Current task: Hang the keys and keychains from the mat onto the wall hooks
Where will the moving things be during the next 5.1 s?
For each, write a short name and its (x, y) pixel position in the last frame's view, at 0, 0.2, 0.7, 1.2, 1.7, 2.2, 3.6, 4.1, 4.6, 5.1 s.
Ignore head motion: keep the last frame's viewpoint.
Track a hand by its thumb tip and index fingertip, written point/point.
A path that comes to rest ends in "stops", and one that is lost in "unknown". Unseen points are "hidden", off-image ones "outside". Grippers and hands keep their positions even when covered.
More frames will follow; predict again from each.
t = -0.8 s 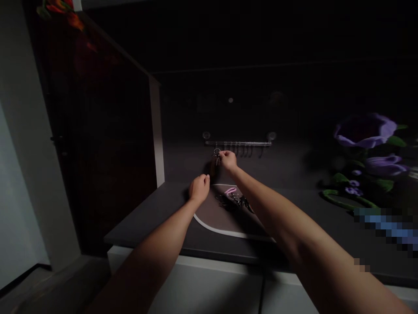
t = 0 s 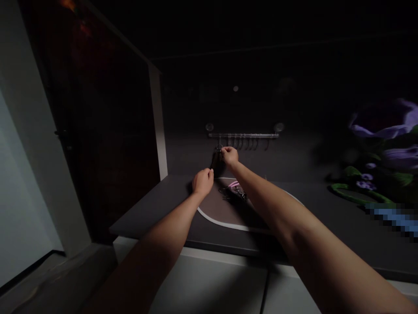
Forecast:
keychain with pink strap: (234, 188) (234, 188) (234, 188) (234, 188) (234, 188) (232, 196) (239, 197) (240, 197) (240, 193) (238, 179)
left hand: (212, 170)/(211, 177) (212, 170)/(211, 177) (216, 171)/(215, 178) (221, 181)/(222, 182) (222, 189)/(224, 188) (220, 182)/(220, 185) (224, 174)/(225, 179) (223, 172)/(223, 177) (218, 173)/(218, 176) (219, 175)/(219, 180)
right hand: (221, 148)/(220, 149) (220, 149)/(219, 150) (226, 148)/(226, 147) (233, 172)/(232, 170) (229, 186)/(226, 184) (230, 188)/(226, 186) (229, 176)/(231, 177) (228, 175)/(229, 178) (234, 173)/(234, 175) (235, 155)/(237, 158)

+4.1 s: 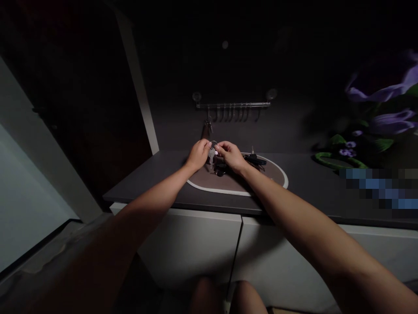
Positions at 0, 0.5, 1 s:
keychain with pink strap: (216, 161) (213, 156) (215, 144)
right hand: (214, 145)/(216, 148) (219, 143)/(221, 146) (222, 125)/(224, 129)

